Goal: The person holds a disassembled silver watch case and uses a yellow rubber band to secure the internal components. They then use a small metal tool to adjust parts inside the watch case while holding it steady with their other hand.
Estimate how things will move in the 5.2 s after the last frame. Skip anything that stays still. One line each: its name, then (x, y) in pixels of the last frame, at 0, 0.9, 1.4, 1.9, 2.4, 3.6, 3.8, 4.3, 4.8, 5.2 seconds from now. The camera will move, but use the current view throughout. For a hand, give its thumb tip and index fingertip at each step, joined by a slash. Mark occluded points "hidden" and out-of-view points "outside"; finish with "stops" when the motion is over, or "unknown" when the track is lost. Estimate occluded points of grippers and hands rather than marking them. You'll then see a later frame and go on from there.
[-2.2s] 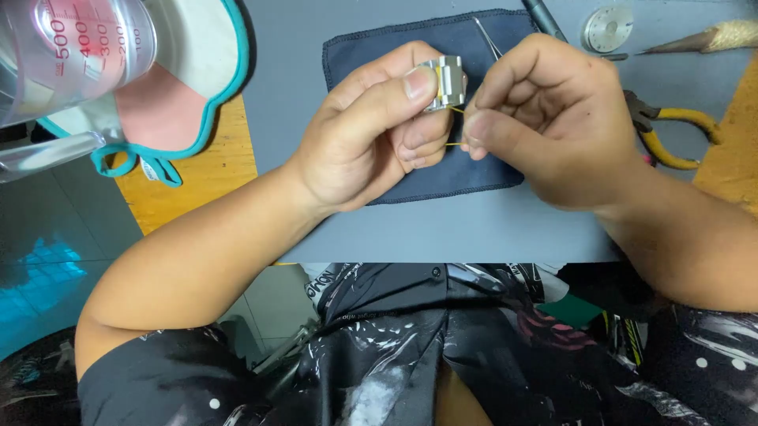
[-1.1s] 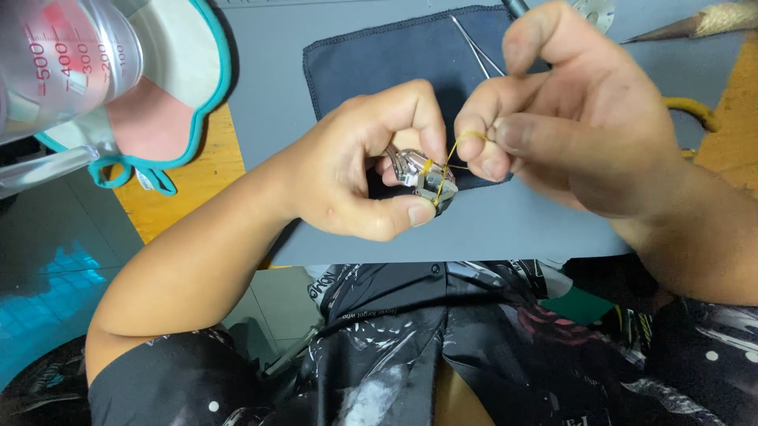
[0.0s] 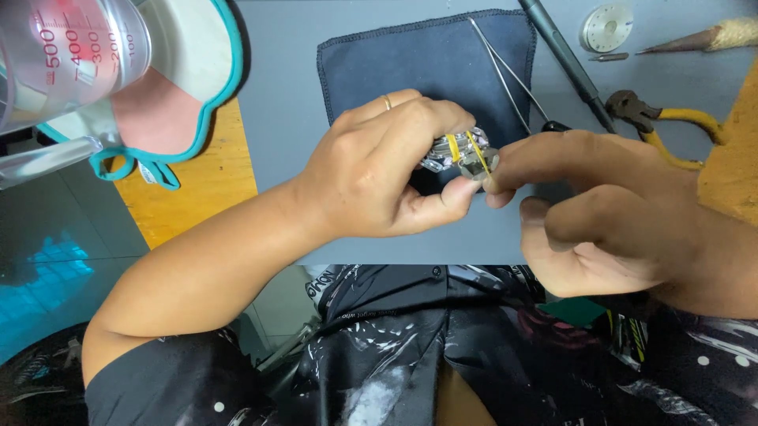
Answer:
folded silver metal watch bracelet: (459, 153) (455, 144) (444, 130) (438, 124) (441, 132) (468, 176) (466, 178) (453, 157) (450, 135) (446, 133)
yellow rubber band: (478, 154) (478, 145) (471, 130) (462, 119) (470, 132) (501, 167) (497, 172) (486, 150) (471, 122) (469, 122)
left hand: (475, 181)/(460, 127) (464, 175)/(459, 118) (463, 161)/(449, 103) (453, 152)/(439, 96) (463, 169)/(450, 103) (482, 201)/(482, 147) (480, 210)/(485, 156) (470, 199)/(466, 141) (443, 171)/(471, 134) (470, 191)/(475, 125)
right hand: (515, 193)/(562, 231) (509, 186)/(538, 215) (478, 173)/(506, 196) (490, 140)/(492, 142) (487, 157)/(488, 170) (495, 175)/(517, 165) (491, 178)/(516, 174) (483, 181)/(500, 153) (490, 147)/(483, 130) (468, 150)/(481, 140)

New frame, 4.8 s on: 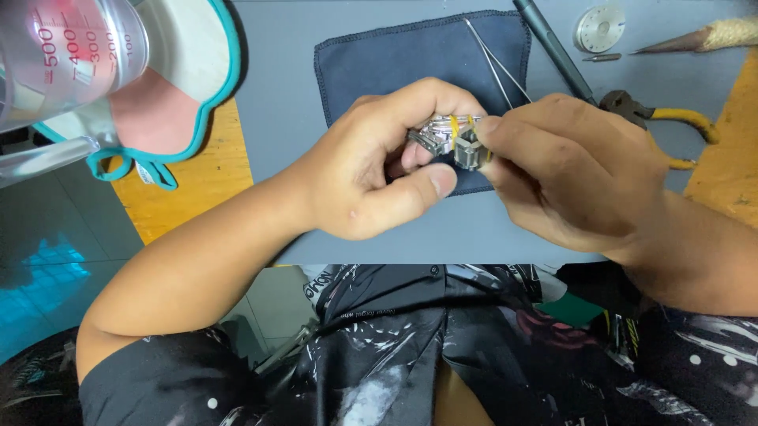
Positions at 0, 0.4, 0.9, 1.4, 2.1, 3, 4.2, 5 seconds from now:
folded silver metal watch bracelet: (454, 137) (449, 136) (432, 109) (437, 118) (448, 117) (431, 101) (420, 98) (417, 100)
yellow rubber band: (474, 124) (472, 125) (457, 122) (449, 118) (462, 115) (456, 159) (452, 154) (456, 130)
left hand: (446, 173)/(474, 136) (472, 192)/(477, 127) (452, 137)/(462, 86) (432, 135)/(471, 108) (451, 137)/(480, 68) (426, 112)/(459, 123) (412, 114)/(461, 87) (412, 129)/(453, 73)
right hand: (492, 149)/(486, 133) (470, 152)/(484, 142) (472, 176)/(511, 214) (475, 128)/(524, 109) (484, 127)/(480, 99) (443, 242)/(439, 249) (447, 222)/(433, 213) (491, 137)/(488, 144)

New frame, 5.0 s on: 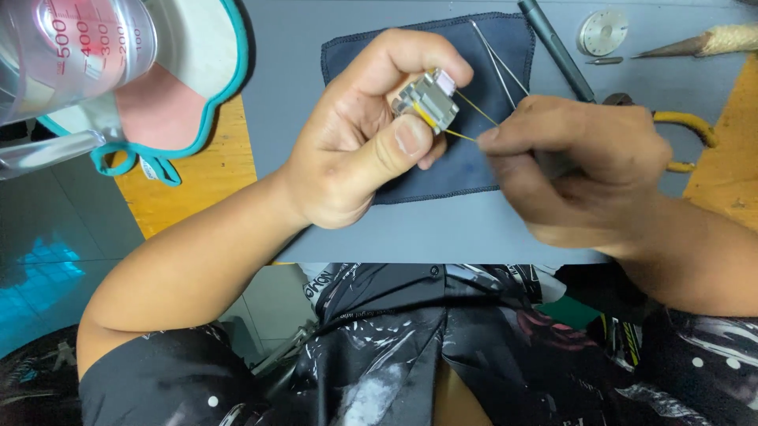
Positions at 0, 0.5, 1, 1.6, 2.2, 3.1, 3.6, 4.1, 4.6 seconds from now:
folded silver metal watch bracelet: (426, 101) (437, 185) (462, 162) (463, 126) (460, 142) (431, 100) (440, 89) (453, 122) (456, 139)
yellow rubber band: (461, 131) (476, 168) (492, 145) (475, 129) (467, 143) (452, 122) (457, 104) (470, 157) (466, 163)
left hand: (421, 127)/(460, 75) (448, 215)/(458, 155) (468, 182)/(460, 131) (466, 142)/(491, 99) (462, 155)/(468, 136) (437, 121)/(453, 93) (440, 103)/(462, 89) (449, 136)/(471, 121) (453, 153)/(477, 139)
right hand: (495, 138)/(492, 145) (711, 139)/outside (673, 165)/outside (490, 189)/(601, 27) (485, 204)/(555, 64) (489, 180)/(492, 196) (466, 178)/(491, 187) (497, 235)/(494, 231) (479, 243)/(491, 229)

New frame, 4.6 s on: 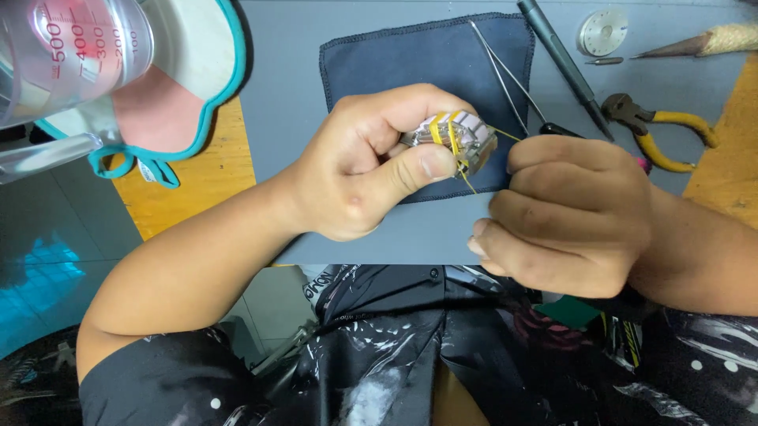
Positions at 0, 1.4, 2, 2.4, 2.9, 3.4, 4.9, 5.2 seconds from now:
folded silver metal watch bracelet: (454, 140) (479, 182) (476, 135) (464, 141) (461, 127) (455, 110) (452, 147) (450, 143)
yellow rubber band: (464, 163) (550, 159) (504, 113) (481, 137) (484, 118) (474, 102) (510, 145) (502, 147)
left hand: (451, 154)/(475, 140) (464, 189)/(489, 149) (458, 139)/(481, 101) (476, 166)/(498, 109) (467, 158)/(492, 84) (465, 135)/(492, 81) (466, 175)/(499, 140) (458, 166)/(501, 143)
right hand: (478, 244)/(490, 230) (698, 165)/(645, 107) (513, 207)/(605, 36) (513, 203)/(505, 163) (620, 206)/(631, 9) (604, 259)/outside (689, 166)/(656, 75) (742, 152)/(668, 104)

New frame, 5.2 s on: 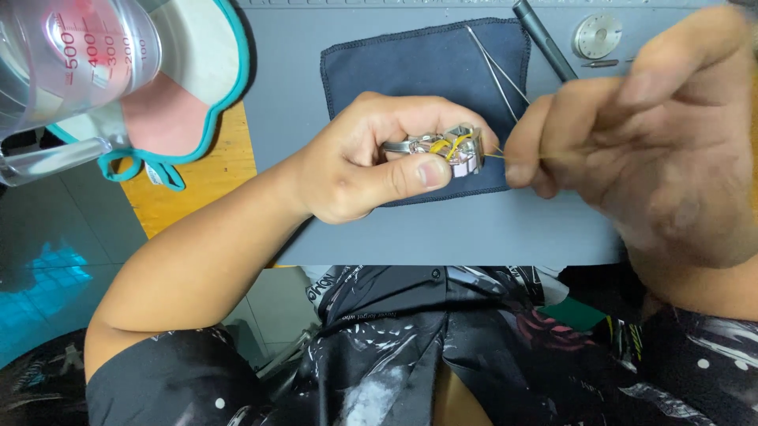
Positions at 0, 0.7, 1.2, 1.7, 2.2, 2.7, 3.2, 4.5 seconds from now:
folded silver metal watch bracelet: (438, 149) (436, 135) (438, 156) (430, 223) (447, 205) (439, 225) (427, 193) (433, 147)
yellow rubber band: (486, 153) (456, 125) (459, 153) (463, 229) (457, 255) (455, 234) (448, 200) (454, 133)
left hand: (445, 171)/(489, 149) (441, 152)/(481, 117) (457, 177)/(477, 132) (438, 247)/(475, 188) (438, 227)/(481, 207) (442, 230)/(478, 196) (416, 216)/(457, 159) (455, 174)/(459, 107)
right hand: (703, 157)/(639, 112) (630, 281)/(649, 4) (505, 302)/(480, 170) (465, 323)/(514, 391) (466, 341)/(466, 391) (465, 347)/(451, 371) (469, 343)/(480, 390) (542, 251)/(540, 127)

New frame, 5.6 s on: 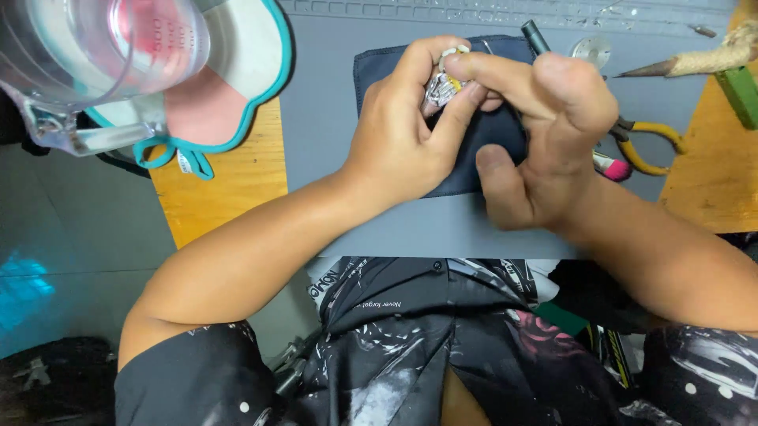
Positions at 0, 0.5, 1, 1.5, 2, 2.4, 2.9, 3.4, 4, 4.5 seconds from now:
folded silver metal watch bracelet: (447, 80) (434, 89) (433, 84) (424, 69) (455, 81) (463, 78) (486, 95) (494, 99) (489, 66) (487, 92)
yellow rubber band: (457, 69) (422, 98) (414, 96) (432, 57) (459, 73) (483, 78) (496, 92) (506, 92) (508, 61) (496, 82)
left hand: (475, 92)/(463, 53) (460, 102)/(457, 59) (451, 106)/(454, 64) (437, 82)/(437, 39) (442, 67)/(483, 77) (468, 98)/(465, 29) (472, 91)/(485, 78) (480, 103)/(490, 81) (460, 92)/(484, 42) (472, 94)/(490, 61)
right hand: (496, 141)/(550, 70) (436, 167)/(467, 139) (410, 178)/(465, 125) (404, 177)/(471, 147) (472, 125)/(491, 44) (484, 98)/(492, 62) (489, 109)/(499, 73) (502, 109)/(508, 73) (503, 90)/(503, 39) (472, 119)/(481, 69)

